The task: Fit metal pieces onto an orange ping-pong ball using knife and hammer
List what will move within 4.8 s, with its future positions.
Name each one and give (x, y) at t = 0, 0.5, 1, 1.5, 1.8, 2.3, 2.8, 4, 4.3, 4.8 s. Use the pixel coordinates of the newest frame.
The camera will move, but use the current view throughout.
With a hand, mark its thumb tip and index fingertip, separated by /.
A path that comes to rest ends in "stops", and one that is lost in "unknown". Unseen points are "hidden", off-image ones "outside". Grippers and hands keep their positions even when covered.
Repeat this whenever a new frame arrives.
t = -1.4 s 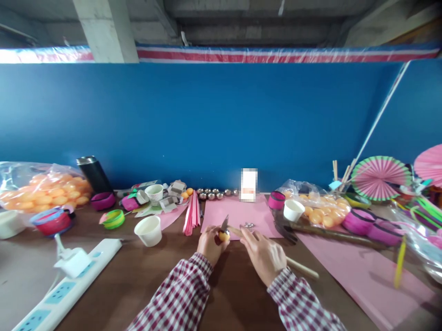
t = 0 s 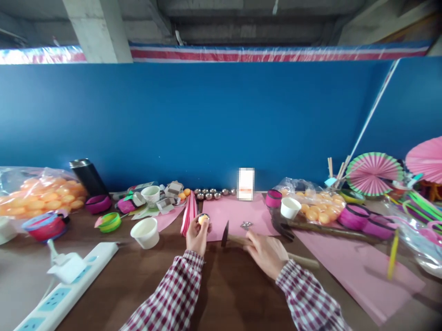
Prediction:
orange ping-pong ball with silver metal studs: (204, 220) (207, 221) (220, 227) (221, 230) (224, 229) (224, 226) (227, 229) stops
small hammer with light wooden handle: (266, 249) (254, 262) stops
small silver metal tack: hidden hidden hidden hidden (253, 222) (233, 232) stops
left hand: (206, 219)/(203, 215) (210, 220)/(207, 216) (222, 229)/(221, 222) (224, 231)/(224, 223) (226, 231)/(225, 220) (224, 230)/(224, 219) (226, 231)/(225, 222) (228, 234)/(226, 222) stops
right hand: (248, 245)/(249, 242) (239, 255)/(239, 250) (257, 224)/(254, 222) (253, 223)/(252, 225) (253, 218)/(252, 220) (236, 230)/(236, 232) (238, 231)/(237, 233) (237, 229)/(236, 233) (234, 233)/(234, 236) (234, 233)/(233, 236)

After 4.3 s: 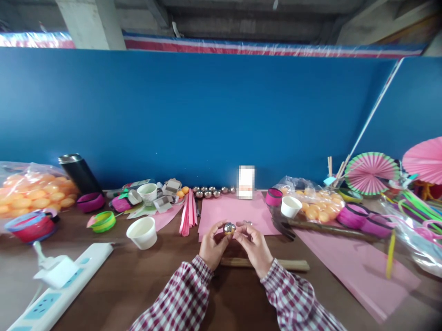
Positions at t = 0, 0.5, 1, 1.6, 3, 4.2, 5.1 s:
orange ping-pong ball with silver metal studs: (229, 229) (229, 229) (229, 229) (230, 230) (231, 231) (215, 220) (219, 229)
small hammer with light wooden handle: (258, 264) (258, 264) (258, 264) (258, 264) (258, 264) (258, 265) (266, 241)
left hand: (232, 235)/(229, 222) (232, 235)/(229, 222) (232, 236)/(229, 221) (232, 236)/(230, 222) (232, 237)/(231, 223) (218, 223)/(215, 213) (224, 233)/(221, 222)
right hand: (236, 232)/(236, 236) (237, 233)/(235, 236) (236, 232)/(235, 236) (236, 234)/(235, 238) (236, 233)/(237, 232) (234, 255)/(236, 246) (247, 230)/(242, 220)

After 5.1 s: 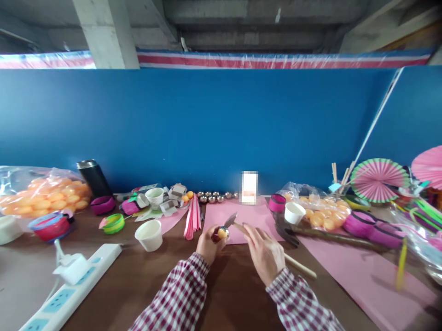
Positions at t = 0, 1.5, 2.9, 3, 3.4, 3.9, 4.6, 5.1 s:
left hand: (227, 238)/(225, 226) (229, 235)/(225, 224) (226, 238)/(225, 223) (226, 238)/(225, 223) (226, 238)/(224, 223) (227, 237)/(223, 223) (223, 230)/(221, 219) (225, 230)/(225, 224)

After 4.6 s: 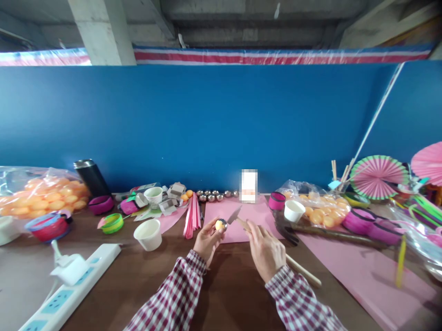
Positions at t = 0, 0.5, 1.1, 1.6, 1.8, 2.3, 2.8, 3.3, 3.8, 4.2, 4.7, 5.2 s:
orange ping-pong ball with silver metal studs: (220, 225) (223, 227) (224, 228) (223, 229) (223, 228) (223, 228) (210, 221) (205, 220) (214, 223) (218, 226) (222, 227) (225, 227)
small hammer with light wooden handle: (271, 246) (270, 245) (271, 245) (270, 246) (271, 243) (271, 244) (273, 249) (261, 263) (259, 267) stops
small silver metal tack: hidden hidden hidden hidden hidden hidden hidden hidden hidden hidden (256, 228) (242, 230)
left hand: (222, 229)/(220, 217) (224, 229)/(224, 223) (223, 228)/(224, 225) (220, 226)/(223, 226) (221, 227)/(223, 226) (219, 224)/(224, 227) (204, 220)/(212, 222) (200, 220)/(207, 220) (208, 222)/(215, 223) (213, 222)/(220, 226) (217, 224)/(219, 220) (226, 230)/(223, 219)
right hand: (251, 232)/(249, 220) (251, 232)/(248, 220) (251, 232)/(248, 218) (251, 232)/(248, 219) (251, 231)/(249, 218) (251, 232)/(248, 218) (248, 237)/(248, 229) (239, 269)/(242, 261) (260, 226)/(258, 228) (254, 228)/(255, 231) (257, 229)/(256, 232) (246, 229)/(243, 230)

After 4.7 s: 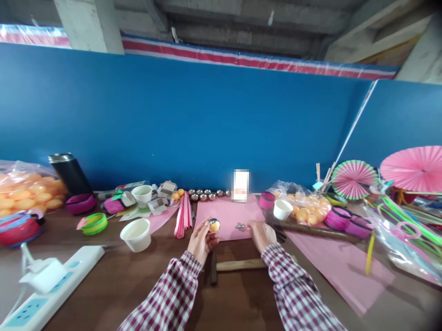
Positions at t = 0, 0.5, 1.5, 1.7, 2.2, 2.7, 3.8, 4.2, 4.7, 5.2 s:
orange ping-pong ball with silver metal studs: (214, 225) (217, 225) (223, 228) (223, 229) stops
small silver metal tack: (247, 226) (234, 229) (231, 230) stops
left hand: (210, 223)/(212, 219) (219, 229)/(216, 218) (226, 234)/(223, 223) (222, 231)/(223, 221) (224, 233)/(224, 222) (225, 235)/(223, 222) stops
right hand: (249, 227)/(247, 230) (238, 227)/(235, 229) (234, 232)/(234, 232) (234, 232)/(235, 233) (234, 233)/(234, 235) (233, 234)/(233, 238) (233, 234)/(231, 238) (232, 234)/(231, 239) (233, 234)/(231, 238) (233, 234)/(231, 229)

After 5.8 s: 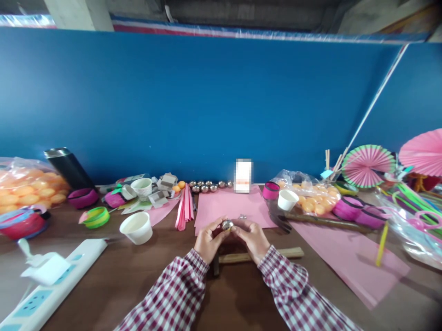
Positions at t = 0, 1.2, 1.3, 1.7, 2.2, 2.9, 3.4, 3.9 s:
orange ping-pong ball with silver metal studs: (227, 225) (225, 226) (223, 228) (209, 233) (195, 259) (192, 269) (196, 271) hidden
small hammer with light wooden handle: (253, 257) (253, 257) (253, 257) (253, 257) (263, 255) (264, 258) (272, 253) (259, 234)
left hand: (229, 231)/(228, 217) (221, 224)/(226, 219) (220, 224)/(224, 219) (204, 230)/(209, 223) (205, 266)/(198, 247) (204, 276)/(196, 256) (205, 278)/(198, 256) unknown
right hand: (234, 228)/(231, 221) (228, 232)/(227, 222) (228, 235)/(226, 223) (241, 230)/(237, 221) (257, 252)/(258, 236) (256, 261)/(257, 255) (263, 254)/(264, 244) (250, 234)/(251, 225)

